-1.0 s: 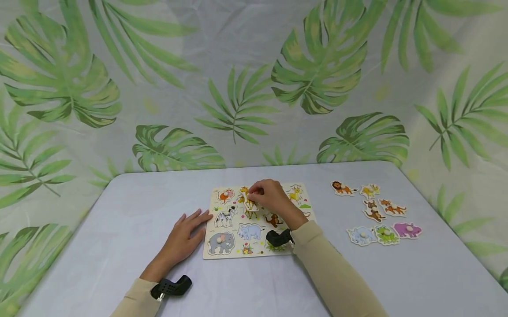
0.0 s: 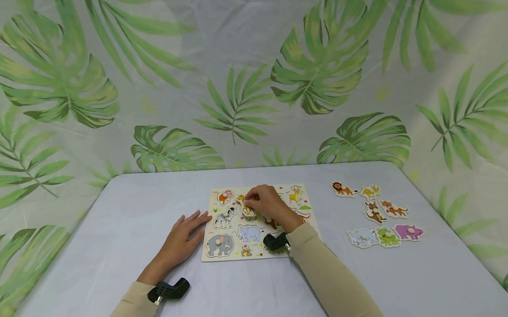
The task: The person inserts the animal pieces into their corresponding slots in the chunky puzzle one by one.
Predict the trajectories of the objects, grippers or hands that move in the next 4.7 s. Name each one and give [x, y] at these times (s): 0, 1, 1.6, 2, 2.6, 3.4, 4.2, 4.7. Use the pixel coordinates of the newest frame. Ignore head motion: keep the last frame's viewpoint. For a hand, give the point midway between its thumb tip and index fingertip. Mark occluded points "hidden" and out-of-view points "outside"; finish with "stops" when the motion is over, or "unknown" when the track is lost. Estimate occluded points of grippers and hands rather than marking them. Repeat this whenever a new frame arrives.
right hand: [248, 201] [248, 204] [248, 204] [248, 204] [249, 202] [259, 187] [279, 179] [293, 179]

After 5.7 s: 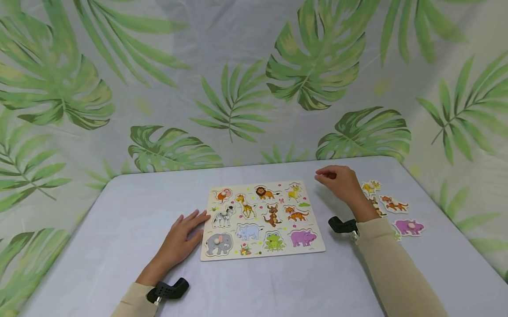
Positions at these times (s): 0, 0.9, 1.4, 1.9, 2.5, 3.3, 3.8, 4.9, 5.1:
lion puzzle piece: [341, 186] [341, 186] [341, 186] [341, 185] [342, 185] [341, 185] [341, 185] [325, 183] [320, 184]
right hand: [319, 175] [333, 172] [341, 175] [345, 177] [345, 180] [345, 183] [344, 184] [329, 181] [325, 182]

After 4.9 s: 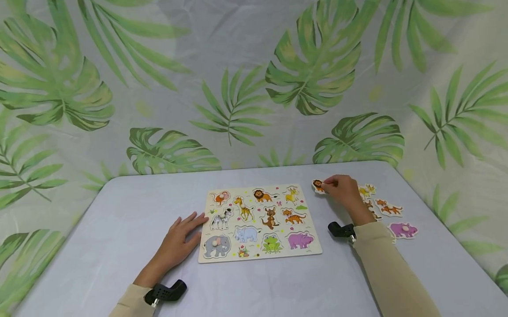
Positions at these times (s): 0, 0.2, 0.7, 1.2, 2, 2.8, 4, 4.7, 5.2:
lion puzzle piece: [321, 186] [317, 186] [309, 187] [301, 188] [275, 185] [263, 188] [261, 192] stops
right hand: [326, 184] [322, 185] [314, 185] [305, 186] [280, 183] [268, 186] [263, 191] stops

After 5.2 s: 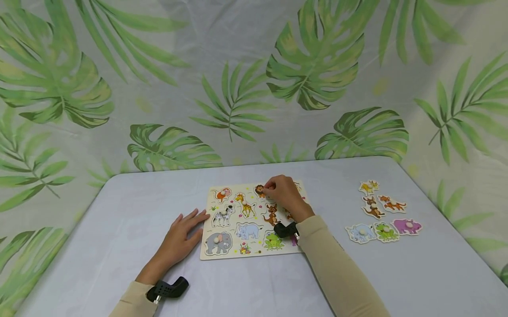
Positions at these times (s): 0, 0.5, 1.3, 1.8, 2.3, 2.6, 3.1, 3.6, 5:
right hand: [266, 190] [266, 190] [268, 185] [272, 174] [282, 171] [294, 171] [321, 171] [342, 170] [369, 173]

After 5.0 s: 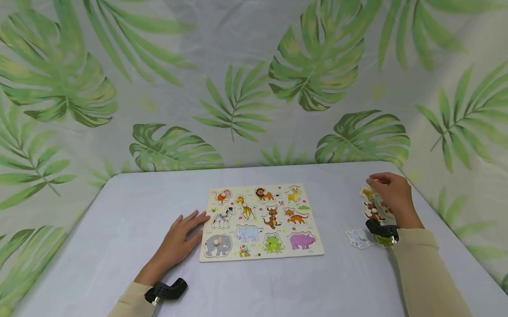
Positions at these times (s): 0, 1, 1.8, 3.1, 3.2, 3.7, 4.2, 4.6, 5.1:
yellow deer puzzle piece: [368, 192] [368, 192] [368, 191] [351, 185] [348, 185] [335, 187] [324, 188] [314, 185] [304, 183]
right hand: [370, 178] [373, 190] [372, 191] [356, 183] [353, 183] [339, 185] [329, 186] [318, 183] [308, 181]

